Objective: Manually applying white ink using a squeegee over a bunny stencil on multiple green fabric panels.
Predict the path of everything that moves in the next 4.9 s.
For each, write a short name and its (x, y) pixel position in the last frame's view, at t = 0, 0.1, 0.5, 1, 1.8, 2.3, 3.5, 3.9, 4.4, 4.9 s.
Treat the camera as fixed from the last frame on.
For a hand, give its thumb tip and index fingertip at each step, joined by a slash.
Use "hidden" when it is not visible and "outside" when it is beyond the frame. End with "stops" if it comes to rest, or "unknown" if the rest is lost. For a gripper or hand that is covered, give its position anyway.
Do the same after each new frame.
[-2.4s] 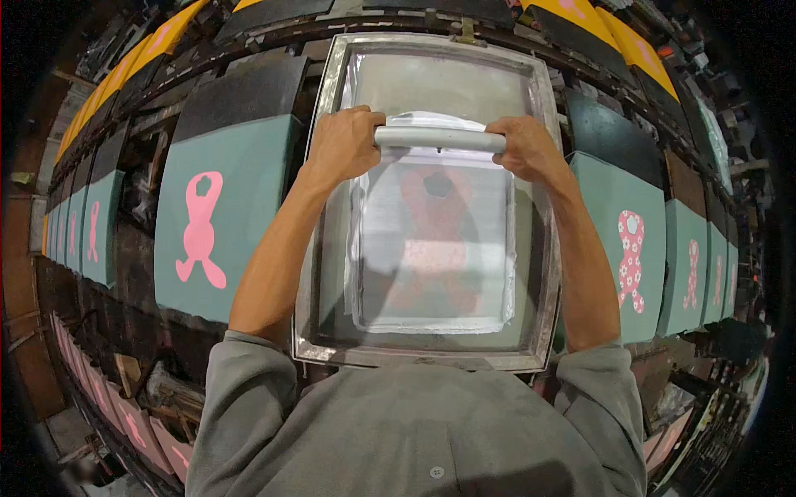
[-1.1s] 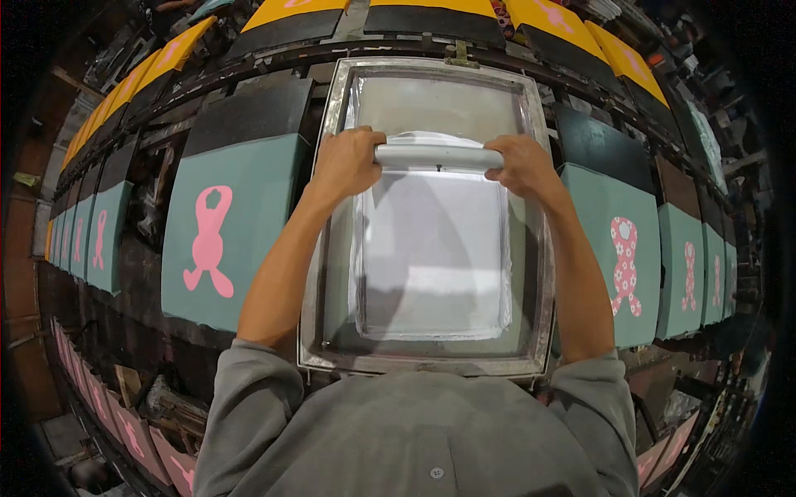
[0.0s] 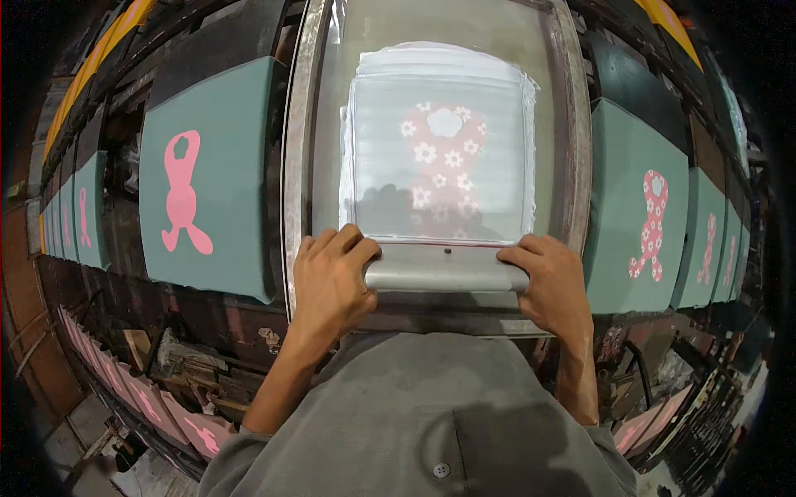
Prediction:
metal-handled squeegee: (446, 270) (445, 288) (446, 299) (462, 205) (445, 89) (447, 300) (449, 189) (444, 289) (450, 249) (446, 81)
left hand: (357, 282)/(369, 255) (358, 303)/(371, 275) (361, 311)/(371, 289) (341, 210)/(355, 185) (357, 100)/(365, 81) (366, 310)/(375, 290) (356, 195)/(369, 179) (361, 303)/(371, 279) (359, 253)/(369, 233) (357, 88)/(370, 71)
right hand: (527, 285)/(507, 256) (524, 303)/(505, 276) (526, 312)/(505, 290) (561, 222)/(547, 196) (515, 116)/(504, 95) (524, 305)/(504, 284) (531, 206)/(512, 182) (519, 303)/(503, 277) (532, 256)/(517, 233) (519, 108)/(511, 83)

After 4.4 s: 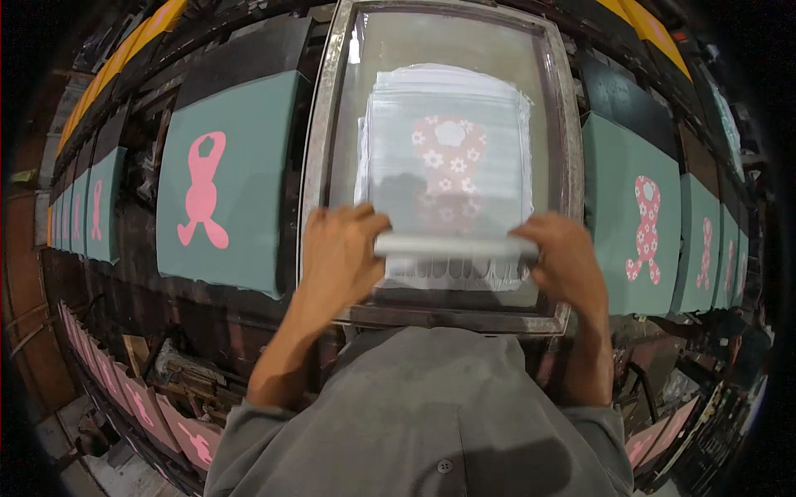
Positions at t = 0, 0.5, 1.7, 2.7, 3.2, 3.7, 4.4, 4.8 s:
metal-handled squeegee: (455, 247) (451, 100) (451, 302) (604, 172) (609, 173) (398, 146) (258, 108) (286, 114)
metal-framed printing screen: (445, 155) (445, 155) (445, 155) (448, 154) (433, 153) (258, 166) (236, 159) (245, 158)
left hand: (370, 250)/(381, 231) (374, 104)/(385, 91) (370, 316)/(383, 288) (300, 245)/(309, 259) (273, 254)/(283, 266) (167, 259)/(179, 265) (144, 233)/(157, 239) (160, 234)/(172, 235)
right hand: (532, 255)/(517, 233) (515, 123)/(508, 102) (525, 314)/(508, 289) (576, 232)/(585, 221) (576, 241)/(590, 219) (372, 227)/(389, 210) (256, 183)/(271, 174) (277, 179)/(289, 168)

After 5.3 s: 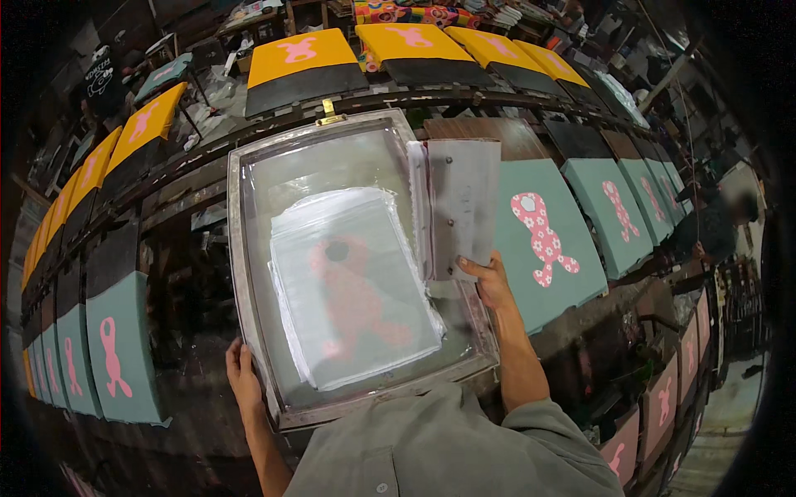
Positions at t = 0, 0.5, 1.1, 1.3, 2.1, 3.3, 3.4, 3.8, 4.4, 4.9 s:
metal-handled squeegee: (458, 209) (344, 228) (327, 214) (326, 207) (378, 359) (342, 257) (347, 273) (372, 344) (384, 369) (344, 258)
left hand: (244, 346)/(240, 338) (276, 264)/(268, 213) (275, 240)/(280, 225) (273, 234)/(277, 221) (320, 391)/(322, 369) (281, 282)/(288, 265) (286, 301)/(292, 283) (312, 377)/(314, 354) (319, 401)/(323, 380) (272, 291)/(277, 273)
right hand: (459, 260)/(458, 247) (397, 225)/(391, 213) (380, 204)/(370, 198) (374, 198)/(367, 188) (446, 346)/(423, 333) (403, 243)/(385, 235) (412, 259)/(390, 249) (440, 329)/(416, 316) (455, 351)/(430, 338) (419, 241)/(401, 228)

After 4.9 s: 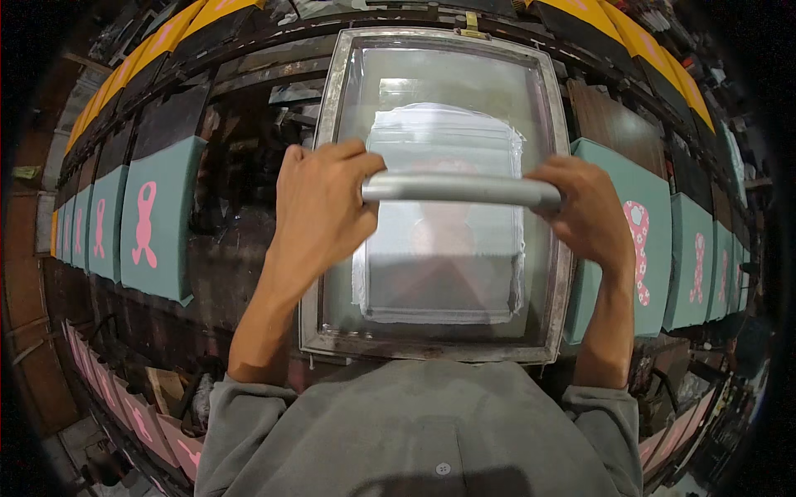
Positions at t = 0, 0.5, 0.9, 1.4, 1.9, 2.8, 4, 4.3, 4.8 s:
metal-handled squeegee: (460, 190) (443, 139) (445, 275) (450, 213) (449, 157) (444, 324) (447, 261) (445, 323) (467, 283)
left hand: (360, 198)/(375, 179) (370, 146)/(384, 131) (365, 285)/(380, 266) (369, 222)/(383, 201) (371, 161)/(386, 146) (368, 335)/(380, 318) (366, 267)/(380, 249) (370, 330)/(382, 311) (345, 301)/(347, 267)
right hand: (542, 207)/(531, 184) (505, 158)/(497, 138) (517, 291)/(500, 269) (525, 227)/(513, 209) (512, 176)/(503, 156) (514, 333)/(499, 313) (517, 271)/(503, 251) (513, 330)/(496, 309) (524, 319)/(523, 300)

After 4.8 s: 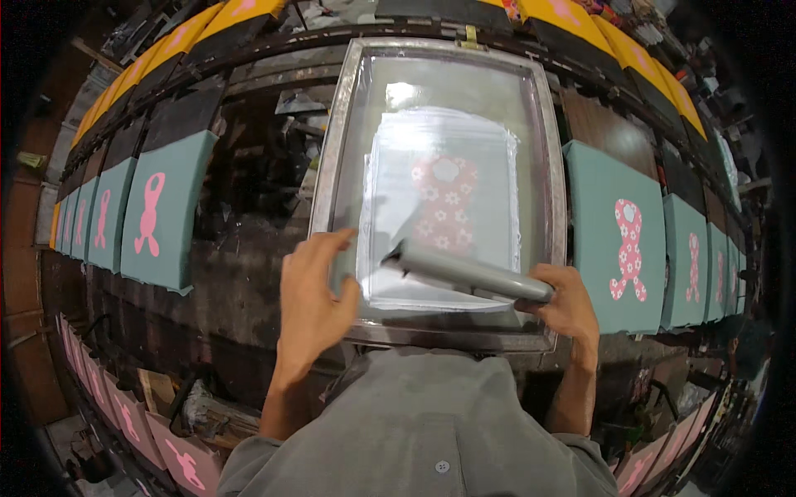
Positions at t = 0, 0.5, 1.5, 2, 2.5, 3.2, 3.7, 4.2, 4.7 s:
metal-handled squeegee: (468, 272) (576, 197) (403, 215) (234, 224) (192, 192) (191, 170) (210, 163) (218, 156) (169, 160)
metal-framed printing screen: (443, 190) (442, 184) (307, 220) (218, 233) (189, 208) (193, 186) (209, 184) (222, 183) (187, 190)
left hand: (348, 279)/(352, 244) (305, 265)/(310, 270) (200, 309)/(213, 314) (144, 311)/(155, 319) (120, 272)/(129, 281) (116, 247)/(126, 251) (131, 248)/(140, 251) (135, 241)/(143, 241) (122, 188)/(114, 165)
right hand: (524, 306)/(523, 288) (561, 252)/(563, 245) (399, 288)/(406, 277) (242, 282)/(252, 270) (190, 245)/(199, 233) (186, 219)/(197, 209) (201, 209)/(213, 202) (208, 203)/(219, 197) (183, 169)/(180, 157)

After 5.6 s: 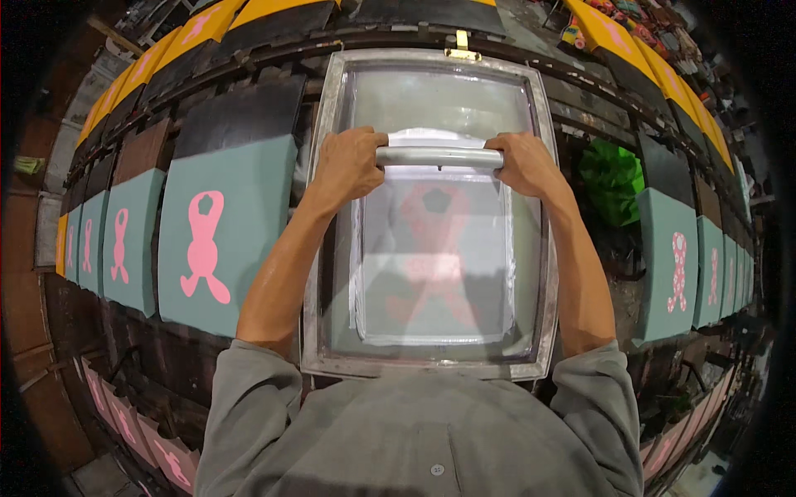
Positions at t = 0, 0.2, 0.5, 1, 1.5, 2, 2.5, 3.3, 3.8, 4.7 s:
metal-handled squeegee: (439, 158) (438, 219) (435, 339) (438, 175) (440, 212) (437, 329) (445, 281) (441, 208) (436, 322) (454, 205)
left hand: (368, 165)/(382, 151) (364, 224)/(375, 211) (363, 346)/(373, 332) (364, 188)/(377, 168) (366, 216)/(375, 205) (366, 342)/(375, 321) (367, 285)/(375, 269) (367, 212)/(375, 200) (365, 330)/(374, 314) (355, 211)/(367, 194)
right hand: (501, 172)/(490, 157) (502, 228)/(490, 211) (502, 339)/(486, 325) (506, 188)/(492, 171) (505, 220)/(492, 202) (506, 333)/(489, 318) (516, 284)/(502, 268) (507, 217)/(492, 199) (506, 326)/(488, 311) (536, 220)/(520, 198)

